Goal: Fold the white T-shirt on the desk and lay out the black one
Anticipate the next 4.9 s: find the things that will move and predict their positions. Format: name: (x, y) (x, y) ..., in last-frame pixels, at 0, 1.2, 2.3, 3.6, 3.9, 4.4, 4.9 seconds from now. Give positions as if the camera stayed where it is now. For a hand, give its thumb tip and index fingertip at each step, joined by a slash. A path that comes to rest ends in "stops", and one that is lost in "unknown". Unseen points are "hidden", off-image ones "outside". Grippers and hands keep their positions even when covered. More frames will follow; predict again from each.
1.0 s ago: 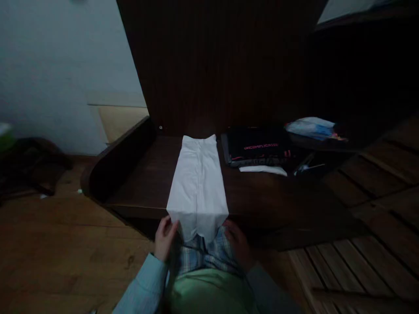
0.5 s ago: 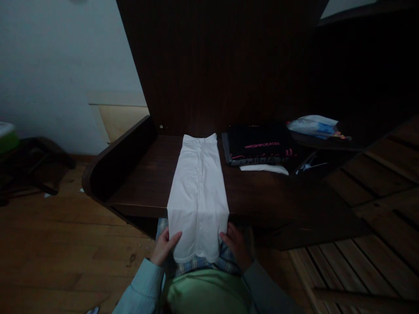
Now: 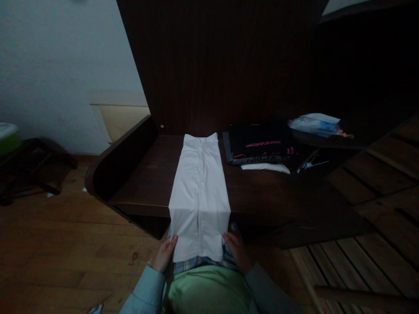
white T-shirt: (200, 192) (200, 192) (200, 192) (200, 178) (200, 173) stops
left hand: (178, 238)/(181, 242) (202, 241)/(202, 237) (199, 244)/(199, 245) (179, 170)/(178, 173) (182, 164)/(181, 164) (180, 162)/(182, 155) (178, 165)/(177, 156)
right hand: (223, 234)/(220, 241) (217, 247)/(217, 250) (224, 243)/(222, 239) (226, 172)/(227, 175) (219, 167)/(222, 168) (221, 169)/(217, 163) (221, 168)/(219, 161)

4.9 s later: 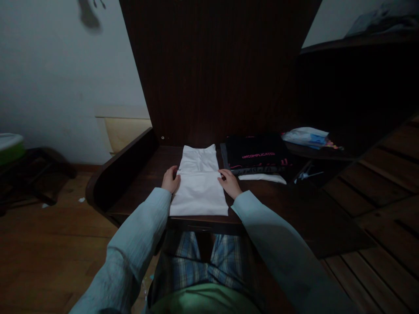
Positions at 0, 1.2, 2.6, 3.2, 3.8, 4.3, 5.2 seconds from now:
white T-shirt: (199, 181) (199, 184) (202, 203) (208, 194) (204, 191) (204, 192) (203, 181)
left hand: (178, 175)/(177, 166) (170, 210)/(169, 199) (177, 248)/(183, 239) (180, 177)/(181, 168) (183, 173)/(181, 166) (184, 171)/(186, 169) (197, 188)/(201, 178)
right hand: (220, 178)/(217, 172) (228, 212)/(224, 211) (244, 250)/(228, 241) (241, 176)/(235, 174) (224, 167)/(220, 167) (224, 169)/(221, 170) (200, 187)/(197, 179)

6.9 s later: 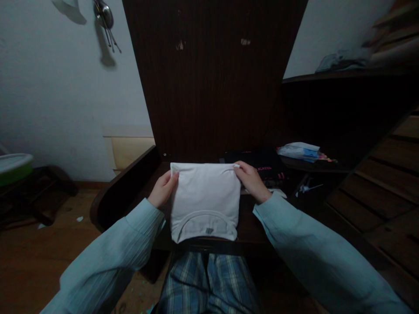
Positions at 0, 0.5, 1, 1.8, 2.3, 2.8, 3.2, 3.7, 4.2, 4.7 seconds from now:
white T-shirt: (205, 200) (203, 219) (205, 228) (191, 222) (195, 224) (207, 231) (242, 217) (256, 136) (254, 156) (254, 159)
right hand: (234, 169)/(230, 171) (226, 190)/(228, 189) (228, 222)/(228, 206) (225, 254)/(216, 261) (201, 252)/(198, 247) (230, 256)/(228, 242) (285, 207)/(278, 207) (279, 140)/(281, 137) (277, 161)/(276, 159) (280, 168)/(280, 165)

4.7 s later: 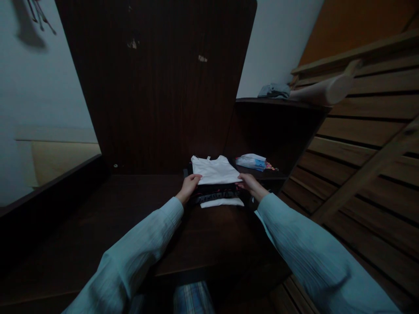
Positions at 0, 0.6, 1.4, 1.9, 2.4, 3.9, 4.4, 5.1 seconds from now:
left hand: (202, 177)/(202, 178) (198, 179)/(199, 181) (192, 159)/(190, 159) (197, 157)/(195, 160) (194, 158)/(193, 161) (205, 167)/(205, 167) (207, 168)/(197, 163) (208, 169)/(196, 165)
right hand: (237, 179)/(237, 176) (243, 177)/(242, 177) (205, 185)/(202, 178) (205, 185)/(202, 178) (205, 185)/(202, 178) (218, 165)/(218, 169) (217, 166)/(218, 159) (215, 167)/(216, 163)

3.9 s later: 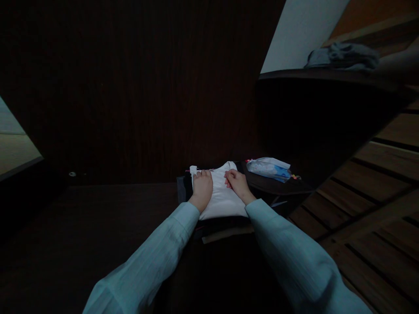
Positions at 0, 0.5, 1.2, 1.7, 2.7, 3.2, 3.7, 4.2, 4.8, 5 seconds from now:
left hand: (207, 177)/(207, 176) (210, 177)/(196, 168) (212, 179)/(195, 172) (211, 180)/(194, 173) (228, 195)/(215, 183) unknown
right hand: (226, 173)/(225, 178) (223, 174)/(224, 164) (220, 175)/(221, 168) (218, 177)/(217, 173) (220, 177)/(220, 172) (219, 189)/(217, 182) (222, 192)/(218, 184) (222, 193)/(219, 184) (214, 185)/(214, 179) (222, 169)/(223, 158)

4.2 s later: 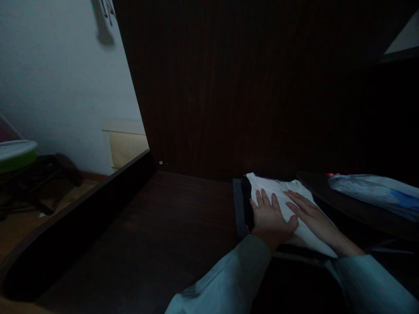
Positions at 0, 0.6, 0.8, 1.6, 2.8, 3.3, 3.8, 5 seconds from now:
left hand: (297, 215)/(273, 193) (296, 217)/(273, 196) (296, 217)/(271, 195) (288, 208)/(273, 197) (194, 235)/(193, 213) (202, 248)/(202, 225) stops
right hand: (287, 206)/(282, 195) (275, 194)/(274, 187) (292, 179)/(293, 166) (289, 195)/(285, 191) (231, 251)/(224, 224) (208, 258)/(211, 231) unknown

